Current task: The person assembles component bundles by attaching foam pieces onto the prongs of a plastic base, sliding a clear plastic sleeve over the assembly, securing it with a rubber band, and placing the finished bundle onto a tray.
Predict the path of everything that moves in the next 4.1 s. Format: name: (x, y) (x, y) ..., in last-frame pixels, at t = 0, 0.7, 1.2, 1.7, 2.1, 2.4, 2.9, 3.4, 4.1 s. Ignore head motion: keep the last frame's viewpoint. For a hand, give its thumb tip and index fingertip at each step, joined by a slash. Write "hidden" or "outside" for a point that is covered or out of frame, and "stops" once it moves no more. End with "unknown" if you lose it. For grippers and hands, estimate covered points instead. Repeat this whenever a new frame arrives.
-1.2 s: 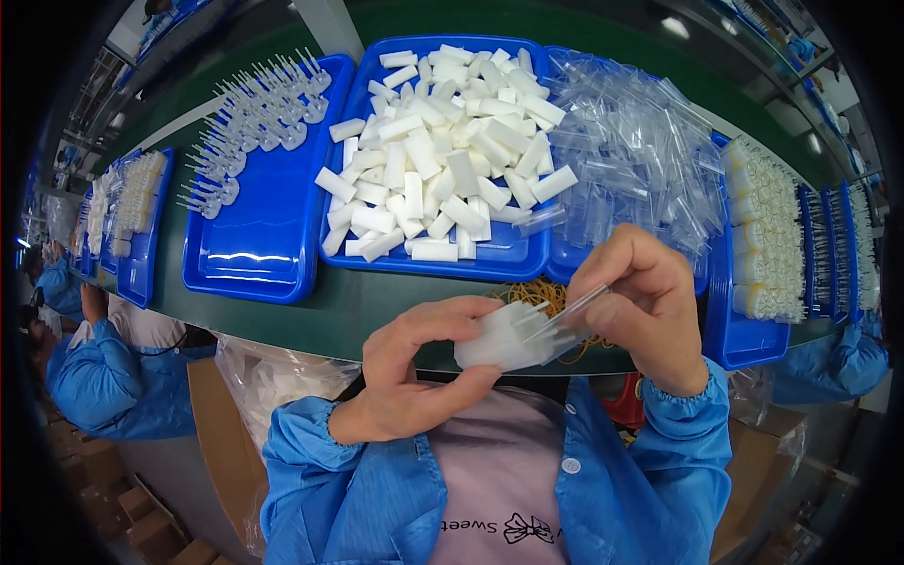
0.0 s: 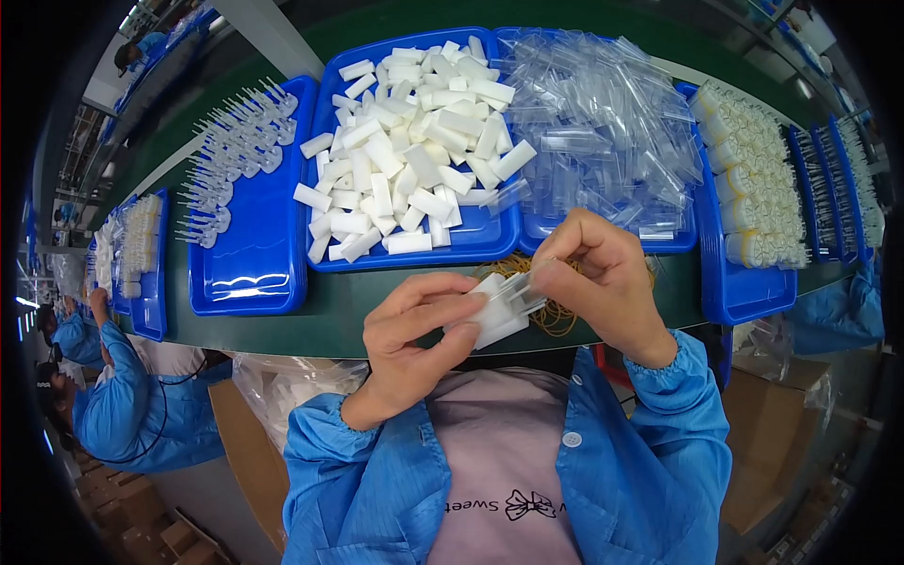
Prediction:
white foam bundle on pronged plastic base: (493, 311) (500, 301) (518, 318) (519, 322) (520, 319) (506, 303) (501, 294) (528, 324) (521, 330)
clear plastic sleeve: (524, 292) (531, 285) (524, 273) (521, 281) (522, 315) (509, 302) hidden hidden hidden
clear plastic sleeve: hidden hidden hidden hidden hidden hidden hidden (628, 320) (595, 341)
left hand: (471, 331)/(478, 299) (480, 323)/(472, 242) (497, 311)/(533, 290) (501, 311)/(531, 288) (503, 308)/(529, 286) (485, 301)/(515, 284) (461, 285)/(499, 263) (509, 352)/(521, 303) (511, 369)/(513, 311)
right hand: (531, 274)/(542, 267) (537, 268)/(554, 268) (522, 383)/(515, 243) (516, 355)/(503, 250) (513, 363)/(504, 285) (537, 373)/(545, 269) (666, 290)/(677, 271) (648, 336)/(659, 284) (596, 358)/(602, 319)

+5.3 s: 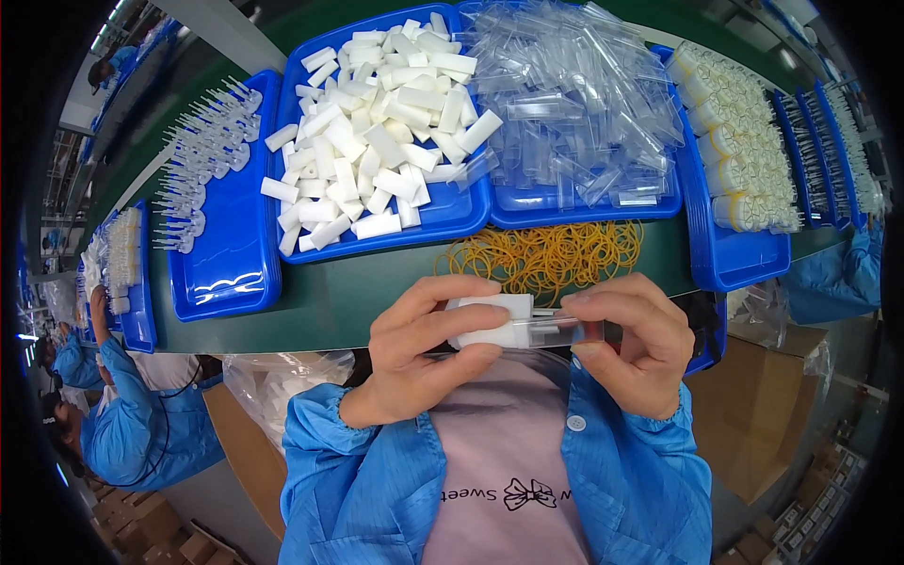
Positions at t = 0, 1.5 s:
white foam bundle on pronged plastic base: (493, 321) (520, 320)
clear plastic sleeve: (554, 332) (531, 312)
left hand: (495, 350)/(497, 313) (509, 331)/(535, 304)
right hand: (572, 347)/(573, 304) (516, 357)/(522, 258)

